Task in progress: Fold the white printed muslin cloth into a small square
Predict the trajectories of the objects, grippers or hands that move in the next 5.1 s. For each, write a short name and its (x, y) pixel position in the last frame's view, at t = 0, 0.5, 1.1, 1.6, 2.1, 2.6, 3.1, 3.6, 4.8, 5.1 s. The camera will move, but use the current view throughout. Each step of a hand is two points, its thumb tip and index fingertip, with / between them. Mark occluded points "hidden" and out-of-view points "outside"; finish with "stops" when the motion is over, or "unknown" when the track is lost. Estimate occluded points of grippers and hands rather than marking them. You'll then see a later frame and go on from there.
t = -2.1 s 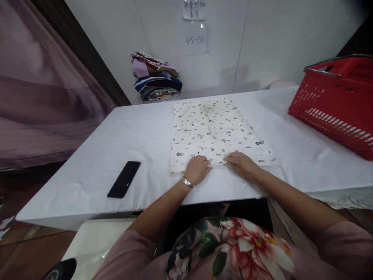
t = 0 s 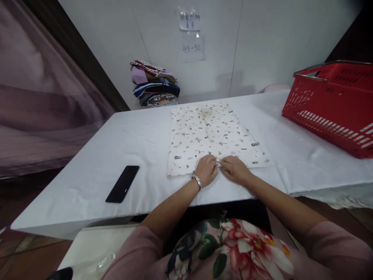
left hand: (215, 167)/(217, 167) (216, 170)/(218, 166) (215, 167)/(217, 168) (213, 169)/(216, 170) (181, 173)/(187, 170) (165, 174)/(165, 178) (169, 171)/(167, 174) (169, 169)/(167, 169) (163, 171)/(159, 173) (163, 173)/(163, 172)
right hand: (222, 169)/(217, 164) (226, 165)/(221, 165) (225, 166)/(219, 164) (219, 169)/(217, 169) (220, 169)/(217, 169) (221, 169)/(217, 169) (220, 170)/(217, 168) (221, 170)/(216, 169) (217, 171)/(215, 177) (214, 173)/(215, 178)

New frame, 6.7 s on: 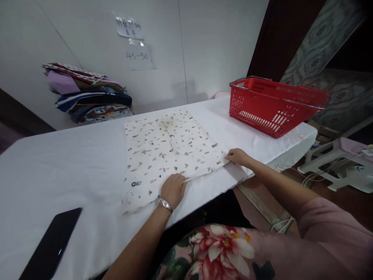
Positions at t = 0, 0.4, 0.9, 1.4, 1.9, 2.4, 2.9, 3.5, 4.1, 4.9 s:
left hand: (185, 182)/(185, 182) (185, 182)/(186, 182) (185, 182)/(186, 182) (186, 183)/(186, 184) (186, 184)/(187, 184) (187, 184)/(187, 184) (187, 185)/(188, 184) (187, 182)/(187, 182) (186, 178)/(186, 178) (195, 180)/(195, 176)
right hand: (226, 157)/(228, 160) (221, 157)/(226, 159) (224, 158)/(228, 162) (225, 157)/(229, 156) (226, 154)/(231, 155) (228, 159)/(232, 158) (230, 161)/(230, 164) (225, 171)/(221, 169) (226, 168)/(219, 167) (223, 167)/(216, 165)

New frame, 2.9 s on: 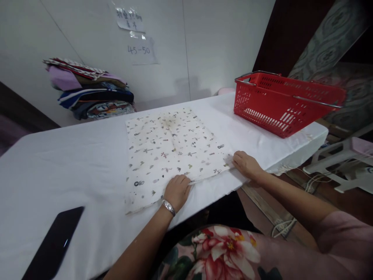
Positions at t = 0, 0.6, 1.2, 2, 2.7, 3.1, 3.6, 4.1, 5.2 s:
left hand: (189, 185)/(190, 184) (189, 182)/(189, 182) (188, 179)/(188, 178) (198, 180)/(198, 176) (200, 174)/(198, 172) (205, 180)/(210, 175) (211, 176)/(212, 176) (211, 177)/(211, 178) (216, 175)/(214, 172)
right hand: (234, 162)/(234, 164) (228, 172)/(224, 170) (229, 168)/(222, 167) (227, 168)/(220, 166) (214, 171)/(212, 171) (220, 174)/(215, 174) (218, 174)/(215, 174) (232, 167)/(229, 168) (234, 168)/(231, 168)

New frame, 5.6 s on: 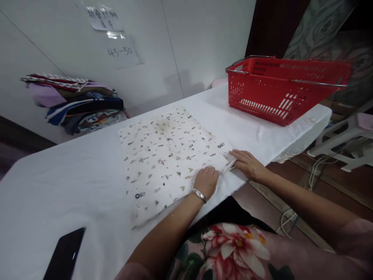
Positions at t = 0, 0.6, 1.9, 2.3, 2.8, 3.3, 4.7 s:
left hand: (215, 175)/(217, 176) (210, 183)/(212, 174) (148, 140)/(142, 138) (147, 132)/(142, 131) (143, 129)/(139, 129) (139, 132)/(133, 131) (161, 176)/(157, 168)
right hand: (237, 166)/(231, 167) (242, 173)/(233, 164) (173, 127)/(176, 123) (157, 126)/(159, 122) (163, 120)/(165, 117) (172, 114)/(174, 112) (189, 148)/(188, 142)

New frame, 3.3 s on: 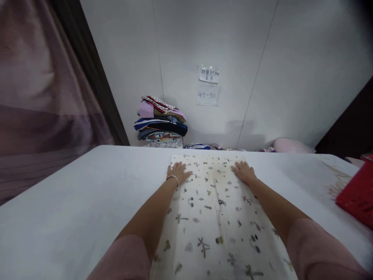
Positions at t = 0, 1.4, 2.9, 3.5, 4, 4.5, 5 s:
white printed muslin cloth: (215, 213) (223, 236) (222, 243) (220, 243) (221, 243) (220, 242) (221, 246)
left hand: (191, 171)/(185, 165) outside/(195, 261) outside outside outside outside outside
right hand: (233, 166)/(235, 162) (271, 276)/(260, 244) outside outside outside outside outside

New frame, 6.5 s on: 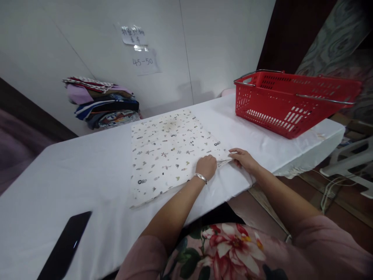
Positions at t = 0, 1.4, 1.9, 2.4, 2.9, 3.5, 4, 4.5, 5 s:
left hand: (215, 162)/(215, 164) (229, 161)/(230, 162) (218, 163)/(221, 162) (217, 165)/(219, 162) (215, 167)/(218, 165) (206, 166)/(211, 165) (211, 169)/(212, 168) (212, 170)/(213, 173) (209, 169)/(212, 169)

